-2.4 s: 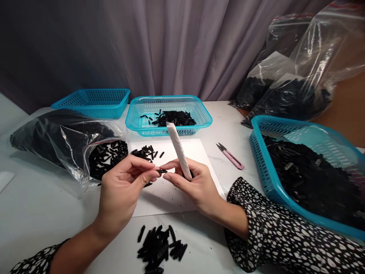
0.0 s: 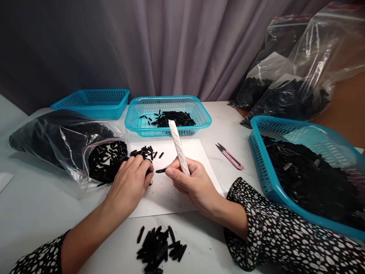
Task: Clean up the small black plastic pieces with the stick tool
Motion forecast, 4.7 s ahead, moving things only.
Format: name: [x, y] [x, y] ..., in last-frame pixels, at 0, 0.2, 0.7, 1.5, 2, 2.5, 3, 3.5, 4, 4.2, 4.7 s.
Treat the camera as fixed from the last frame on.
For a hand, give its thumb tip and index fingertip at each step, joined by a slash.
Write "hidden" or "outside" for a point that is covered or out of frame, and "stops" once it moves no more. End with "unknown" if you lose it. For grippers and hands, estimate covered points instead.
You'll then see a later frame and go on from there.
white wrapped stick tool: [179, 148] [178, 149] [181, 152] [178, 150] [178, 150] [178, 150] [179, 149] [173, 152] stops
small black plastic piece: hidden hidden hidden hidden hidden hidden [148, 185] [159, 171] stops
left hand: [151, 171]/[152, 173] [150, 170]/[152, 175] [149, 172]/[151, 177] [162, 170]/[160, 169] [161, 168]/[157, 168] [162, 171]/[156, 170] [144, 182]/[145, 188] [159, 170]/[155, 176] [160, 175]/[153, 175] [156, 172]/[153, 173] [146, 171]/[150, 173]
right hand: [164, 169]/[171, 175] [165, 168]/[170, 172] [178, 160]/[183, 170] [163, 166]/[167, 171] [164, 165]/[170, 174] [164, 164]/[169, 173] [165, 167]/[162, 169] [168, 158]/[175, 177] [161, 168]/[164, 174] [161, 166]/[165, 173] [162, 168]/[162, 170]

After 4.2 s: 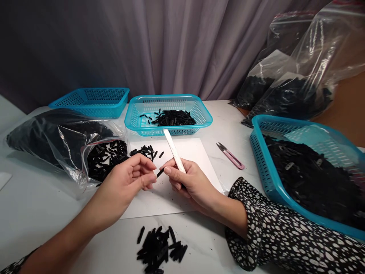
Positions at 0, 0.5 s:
left hand: [156, 172]/[154, 173] [146, 170]/[151, 173]

